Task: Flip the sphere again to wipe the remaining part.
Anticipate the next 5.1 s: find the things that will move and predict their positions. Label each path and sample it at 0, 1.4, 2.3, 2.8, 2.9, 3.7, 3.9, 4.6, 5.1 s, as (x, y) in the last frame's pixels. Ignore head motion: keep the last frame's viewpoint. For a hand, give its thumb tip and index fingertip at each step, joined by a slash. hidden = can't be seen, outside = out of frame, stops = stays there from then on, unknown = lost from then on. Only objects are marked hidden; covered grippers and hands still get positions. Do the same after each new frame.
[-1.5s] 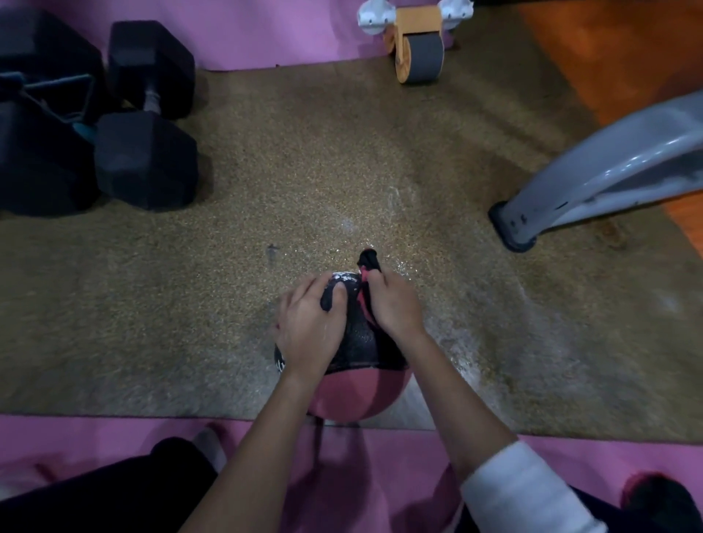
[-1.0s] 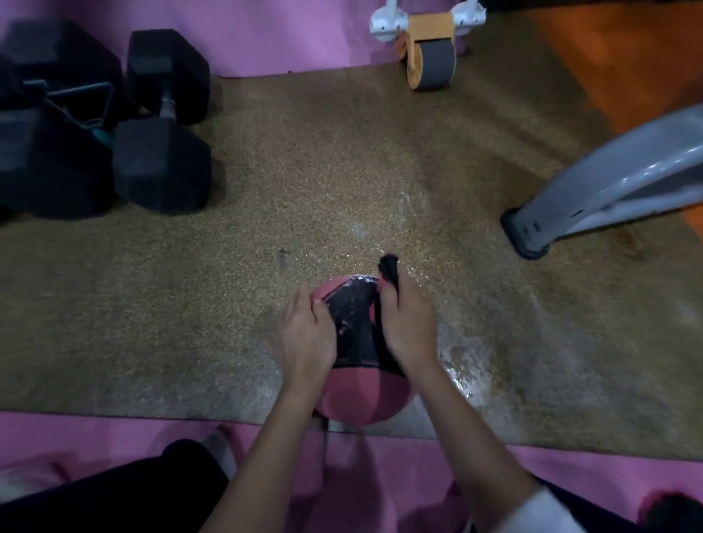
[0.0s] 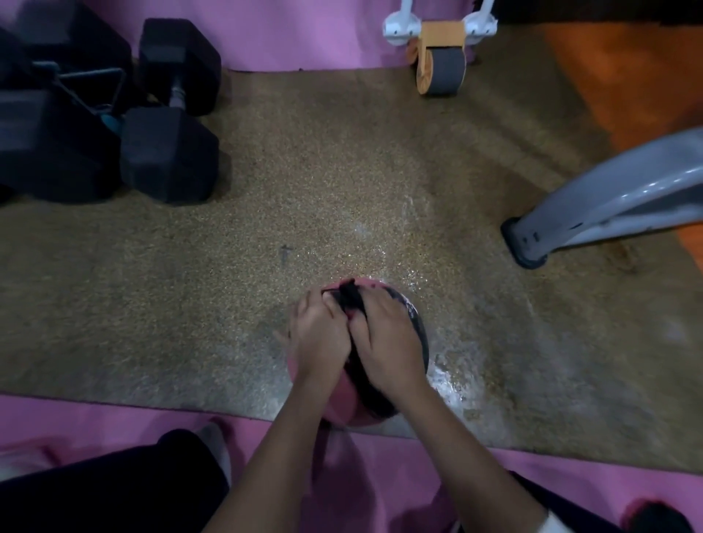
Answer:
black and pink cloth: (351, 300) (354, 280) (360, 279) (372, 275) (362, 305) (355, 298) (361, 280) (379, 308) (378, 312)
left hand: (323, 292)/(325, 291) (324, 304)/(331, 290) (346, 294)/(349, 279) (345, 291)/(340, 278) (345, 294)/(350, 281) (343, 299)/(352, 295) (346, 295)/(351, 283) (353, 291)/(358, 269) (353, 277)/(352, 261)
right hand: (356, 311)/(353, 299) (360, 277)/(361, 285) (367, 279)/(365, 285) (379, 277)/(376, 279) (369, 322)/(364, 301) (363, 310)/(357, 301) (367, 272)/(365, 288) (381, 324)/(382, 295) (382, 325)/(379, 299)

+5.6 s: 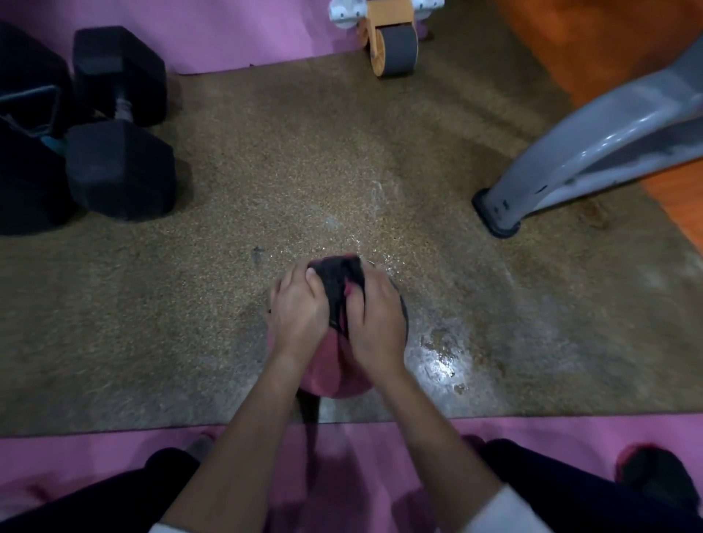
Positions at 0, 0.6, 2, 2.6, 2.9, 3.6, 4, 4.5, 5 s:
pink and black medicine ball: (337, 326) (326, 336) (330, 335) (326, 337) (326, 336) (321, 347) (322, 347) (323, 343) (344, 352)
black and pink cloth: (351, 280) (361, 264) (348, 299) (363, 267) (361, 276) (357, 303) (359, 300) (359, 275) (394, 292)
left hand: (308, 267)/(310, 258) (324, 273)/(306, 270) (298, 277)/(297, 272) (342, 289)/(330, 266) (335, 284)/(328, 265) (339, 287)/(348, 271) (339, 289)/(342, 270) (332, 280)/(342, 268) (282, 298)/(305, 317)
right hand: (354, 286)/(349, 272) (368, 268)/(360, 268) (355, 313)/(349, 288) (373, 265)/(359, 276) (365, 286)/(352, 281) (358, 323)/(356, 296) (360, 315)/(355, 292) (362, 272)/(352, 289) (392, 286)/(372, 303)

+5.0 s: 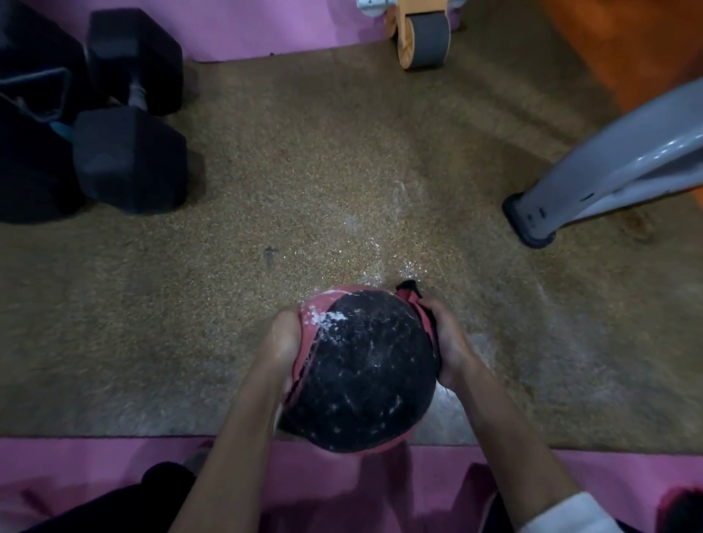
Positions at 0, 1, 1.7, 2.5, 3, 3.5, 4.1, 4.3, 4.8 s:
pink and black medicine ball: (360, 369) (347, 363) (348, 368) (344, 372) (341, 373) (339, 369) (346, 366) (345, 367) (348, 361)
black and pink cloth: (417, 306) (365, 277) (360, 275) (369, 284) (370, 282) (374, 312) (379, 281) (379, 295) (389, 326)
left hand: (295, 306)/(319, 329) (328, 297)/(329, 276) (348, 295)/(353, 277) (327, 292)/(332, 278) (322, 290)/(329, 278) (293, 304)/(302, 293) (358, 290)/(361, 275) (348, 286)/(351, 273) (341, 281)/(347, 271)
right hand: (416, 298)/(393, 316) (374, 268)/(368, 294) (363, 273)/(356, 289) (375, 277)/(367, 299) (382, 274)/(374, 297) (372, 327)/(360, 312) (385, 283)/(373, 297) (381, 308)/(366, 297) (392, 346)/(389, 311)

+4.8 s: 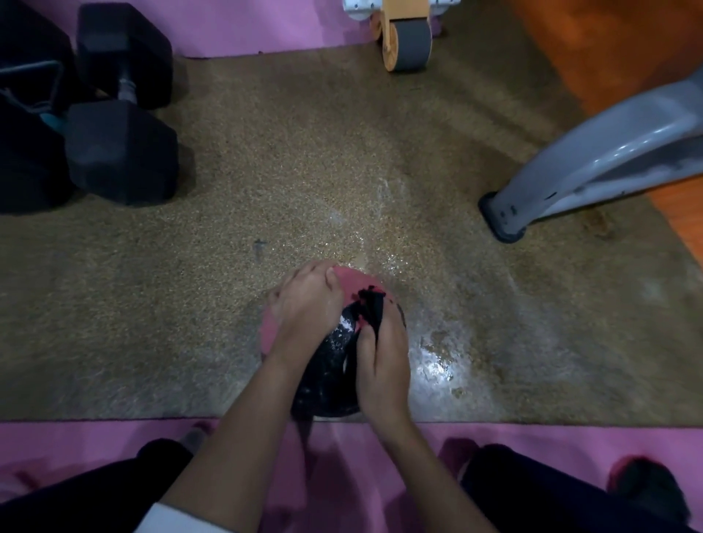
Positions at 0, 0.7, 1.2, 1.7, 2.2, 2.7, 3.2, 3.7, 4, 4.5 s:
black and pink cloth: (370, 308) (370, 257) (361, 284) (346, 264) (339, 262) (329, 295) (318, 265) (339, 257) (359, 268) (369, 261)
left hand: (327, 268)/(333, 260) (329, 272)/(338, 266) (316, 270)/(328, 262) (313, 271)/(324, 271) (316, 272)/(324, 277) (307, 284)/(320, 278) (302, 281)/(322, 282) (308, 279)/(323, 276) (298, 288)/(305, 271) (341, 280)/(343, 260)
right hand: (372, 325)/(370, 294) (370, 263)/(361, 269) (369, 293)/(355, 280) (351, 269)/(347, 273) (349, 269)/(346, 270) (336, 310)/(331, 287) (327, 262)/(330, 276) (349, 256)/(347, 273) (365, 274)/(355, 279) (378, 261)/(365, 273)

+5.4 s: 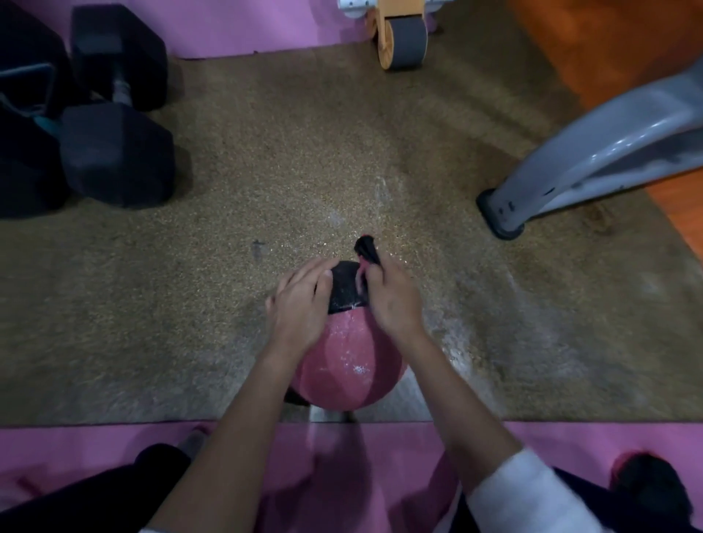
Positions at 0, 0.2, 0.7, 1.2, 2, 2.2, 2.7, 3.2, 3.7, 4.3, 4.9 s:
black and pink cloth: (366, 258) (336, 274) (336, 252) (336, 287) (340, 276) (352, 261) (375, 258) (363, 253) (353, 289) (365, 280) (365, 257)
left hand: (325, 266)/(336, 254) (323, 273)/(329, 257) (319, 267)/(328, 256) (316, 272)/(325, 258) (319, 275)/(330, 256) (320, 272)/(331, 258) (326, 280)/(335, 265) (346, 290)/(347, 268) (330, 280)/(335, 264) (315, 292)/(315, 273) (341, 286)/(347, 267)
right hand: (374, 263)/(362, 274) (339, 286)/(337, 274) (341, 257)/(341, 262) (341, 308)/(341, 287) (347, 294)/(344, 282) (352, 270)/(348, 274) (383, 254)/(375, 275) (369, 258)/(364, 269) (356, 309)/(351, 292) (367, 293)/(359, 284) (372, 261)/(369, 276)

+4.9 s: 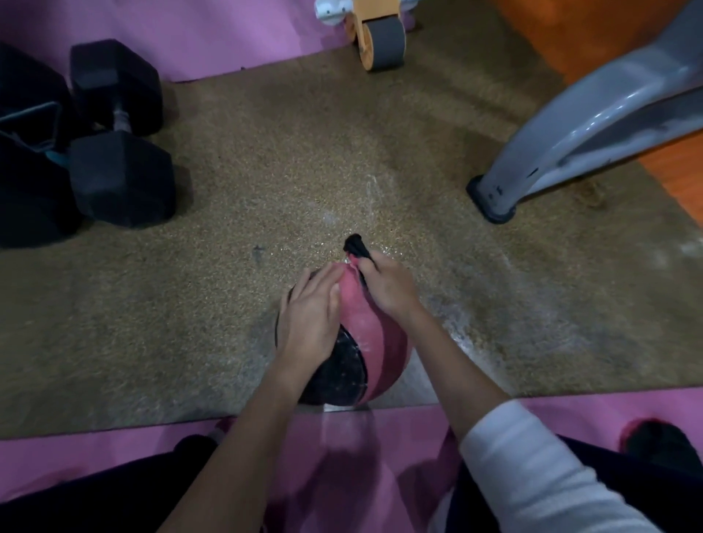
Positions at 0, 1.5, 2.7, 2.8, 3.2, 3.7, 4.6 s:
black and pink cloth: (356, 253) (343, 271) (357, 291) (366, 268) (366, 296) (365, 262) (370, 259)
left hand: (334, 282)/(340, 264) (317, 275)/(325, 262) (340, 271)/(339, 261) (343, 274)/(337, 265) (325, 268)/(318, 263) (340, 276)/(343, 264) (321, 285)/(320, 271)
right hand: (363, 257)/(362, 271) (352, 280)/(346, 277) (354, 306)/(360, 283) (365, 273)/(364, 279) (364, 312)/(370, 288) (370, 268)/(363, 282) (374, 259)/(369, 277)

